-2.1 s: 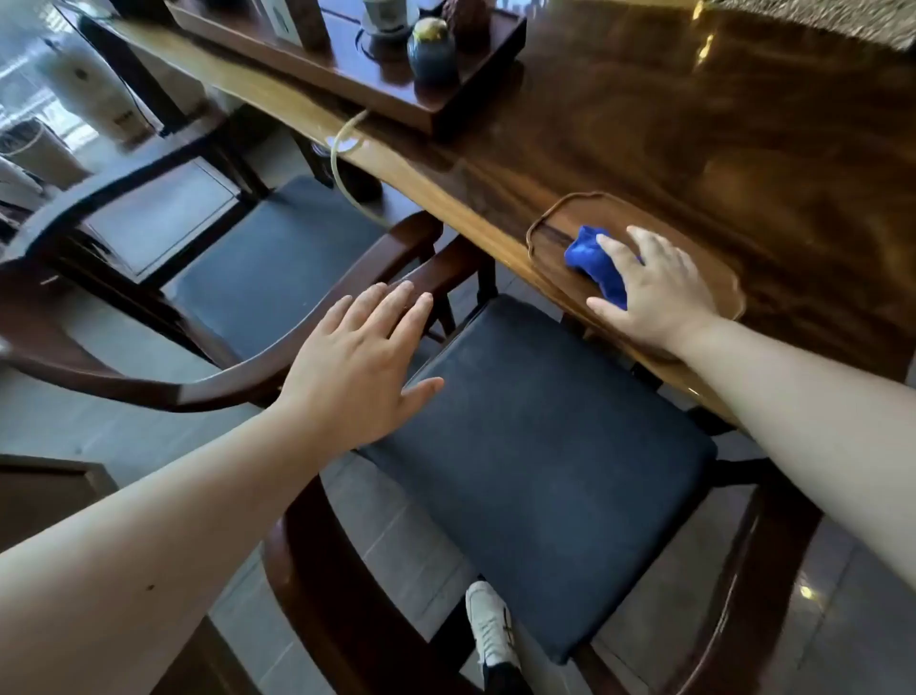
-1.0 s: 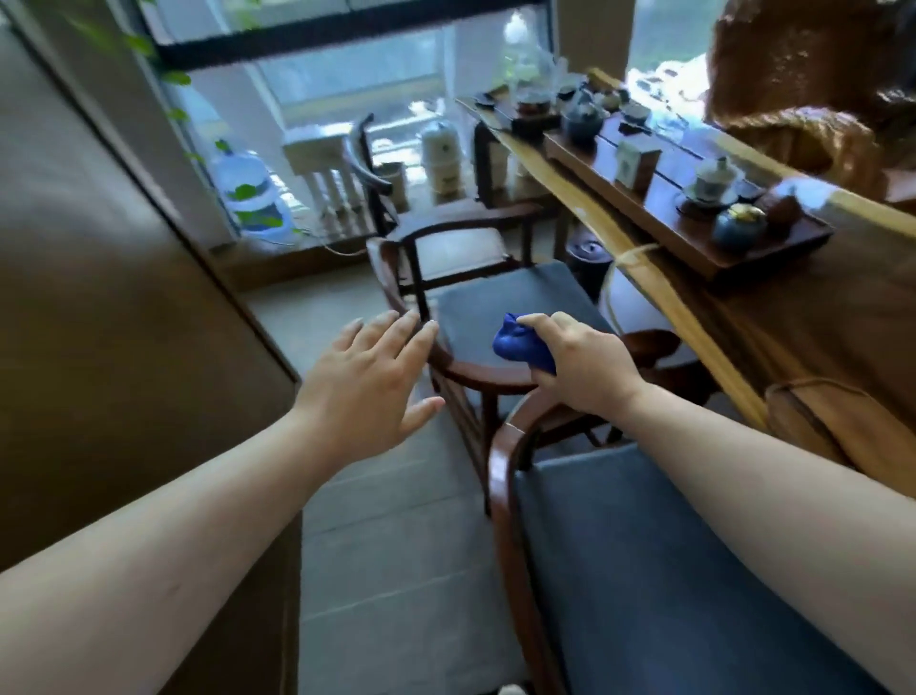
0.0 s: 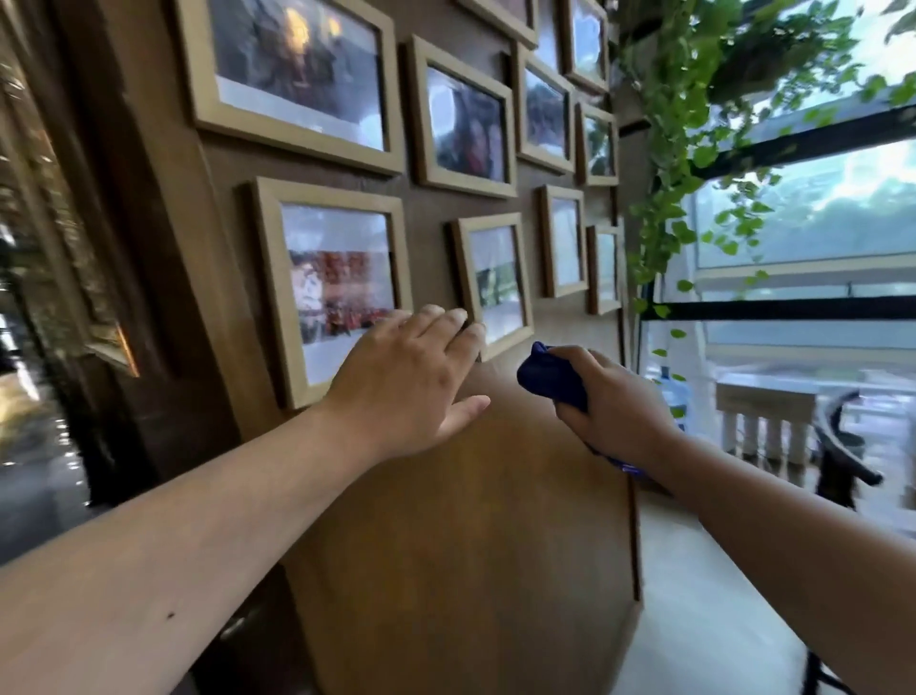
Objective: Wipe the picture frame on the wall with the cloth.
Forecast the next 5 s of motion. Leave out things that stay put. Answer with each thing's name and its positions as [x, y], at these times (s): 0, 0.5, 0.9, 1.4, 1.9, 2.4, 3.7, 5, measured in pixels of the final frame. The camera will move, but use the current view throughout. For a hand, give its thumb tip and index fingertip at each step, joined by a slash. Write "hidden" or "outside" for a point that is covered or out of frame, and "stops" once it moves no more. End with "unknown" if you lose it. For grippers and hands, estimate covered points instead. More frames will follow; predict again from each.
blue cloth: [552, 378] [410, 259] [375, 248] [378, 261] [373, 310] [386, 342] [281, 40] [340, 80]
left hand: [488, 398]/[472, 319] [336, 292]/[310, 207] [308, 309]/[277, 203] [306, 311]/[275, 211] [305, 311]/[274, 209] [305, 311]/[274, 208] [278, 110]/outside [276, 119]/outside
right hand: [555, 401]/[551, 349] [411, 276]/[409, 225] [365, 263]/[369, 219] [377, 279]/[379, 250] [368, 333]/[367, 304] [388, 367]/[381, 343] [279, 52]/outside [345, 94]/[336, 55]

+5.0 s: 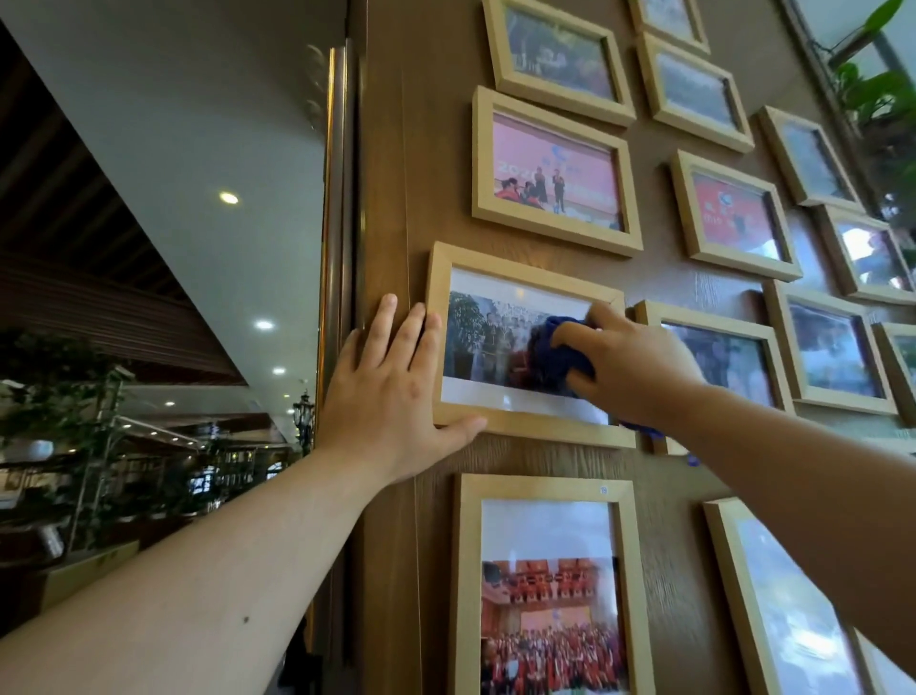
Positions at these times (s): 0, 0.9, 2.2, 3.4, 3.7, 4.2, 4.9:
blue cloth: [560, 355] [616, 389] [683, 358] [704, 410] [723, 420] [850, 523] [775, 554]
left hand: [489, 411]/[432, 310] [489, 413]/[432, 316] [710, 443]/[666, 348] [713, 446]/[664, 350] [720, 444]/[661, 350] [771, 529]/[742, 426] [765, 598]/[750, 489]
right hand: [565, 369]/[557, 333] [627, 413]/[611, 377] [685, 360]/[682, 328] [715, 423]/[698, 393] [735, 441]/[715, 416] [843, 526]/[836, 499] [771, 578]/[760, 541]

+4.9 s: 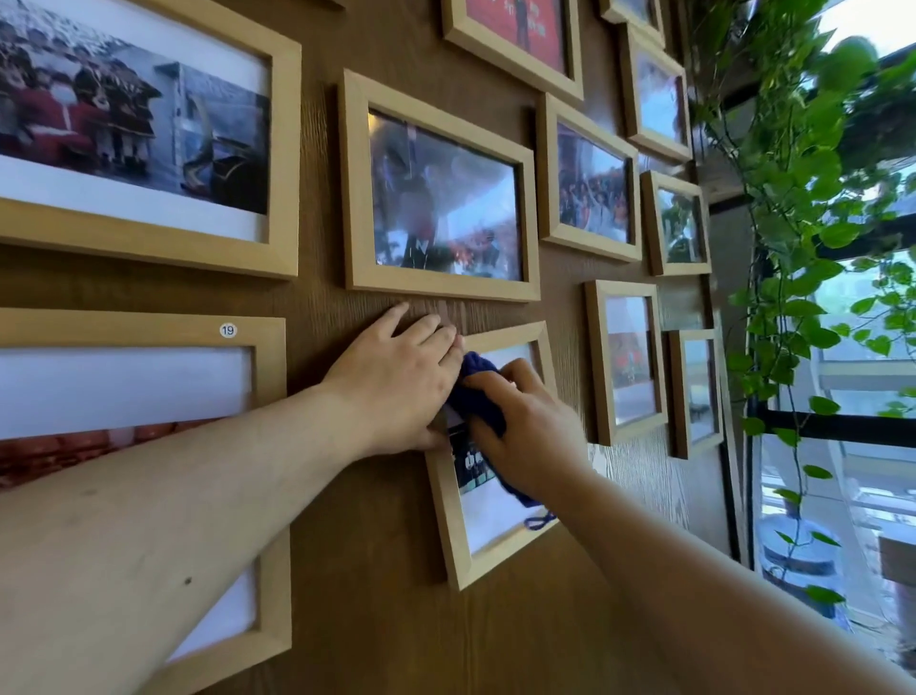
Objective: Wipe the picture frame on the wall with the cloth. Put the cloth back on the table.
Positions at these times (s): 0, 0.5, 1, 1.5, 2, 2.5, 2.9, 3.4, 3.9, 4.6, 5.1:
blue cloth: [477, 393] [485, 447] [482, 470] [536, 506] [494, 546] [554, 510] [517, 554] [888, 682] hidden hidden hidden
left hand: [457, 437]/[465, 329] [461, 442]/[464, 327] [460, 442]/[463, 324] [459, 440]/[462, 325] [458, 443]/[461, 326] [451, 425]/[465, 340] [459, 423]/[486, 347] [736, 682]/[734, 528] unknown
right hand: [468, 416]/[466, 382] [483, 471]/[479, 438] [485, 506]/[478, 471] [531, 518]/[529, 489] [490, 557]/[477, 527] [555, 510]/[544, 485] [516, 552]/[514, 522] outside/[899, 660] unknown

